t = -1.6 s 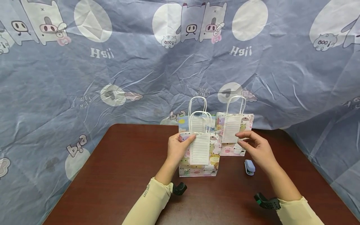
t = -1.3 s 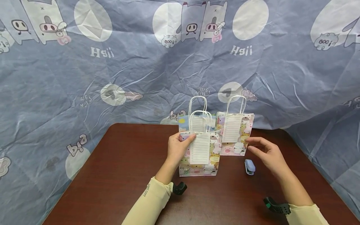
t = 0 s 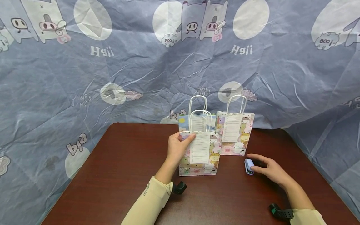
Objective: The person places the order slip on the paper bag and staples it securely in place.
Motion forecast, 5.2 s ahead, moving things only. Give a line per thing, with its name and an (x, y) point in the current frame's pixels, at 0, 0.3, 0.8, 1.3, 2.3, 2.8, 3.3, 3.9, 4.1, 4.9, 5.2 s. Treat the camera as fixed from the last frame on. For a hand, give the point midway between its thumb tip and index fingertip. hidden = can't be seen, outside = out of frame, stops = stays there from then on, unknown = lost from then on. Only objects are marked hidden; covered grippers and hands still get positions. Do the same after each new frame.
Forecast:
small light blue stapler: (249, 166) (249, 166) (249, 166) (249, 164) (248, 152) (246, 146) (243, 143) (227, 136) (223, 133) (205, 127) (202, 126)
right hand: (253, 161) (253, 163) (253, 163) (253, 161) (252, 150) (250, 145) (246, 142) (231, 136) (226, 134) (209, 127) (206, 126)

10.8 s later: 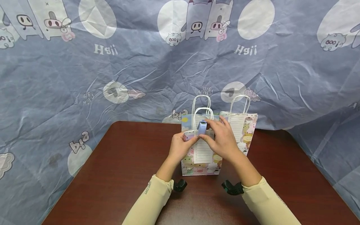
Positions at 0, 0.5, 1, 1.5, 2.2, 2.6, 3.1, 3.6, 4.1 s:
small light blue stapler: (202, 128) (205, 127) (221, 126) (238, 132) (255, 136) (255, 146) (260, 157) (259, 161) (259, 161)
pink cartoon paper bag with order slip: (201, 153) (201, 153) (195, 149) (179, 140) (159, 135) (154, 135) (155, 136) (157, 137) (158, 137)
left hand: (201, 139) (201, 139) (193, 132) (175, 125) (154, 123) (146, 125) (150, 125) (152, 125) (154, 125)
right hand: (206, 128) (209, 127) (222, 126) (241, 131) (260, 132) (260, 142) (263, 153) (265, 157) (265, 156)

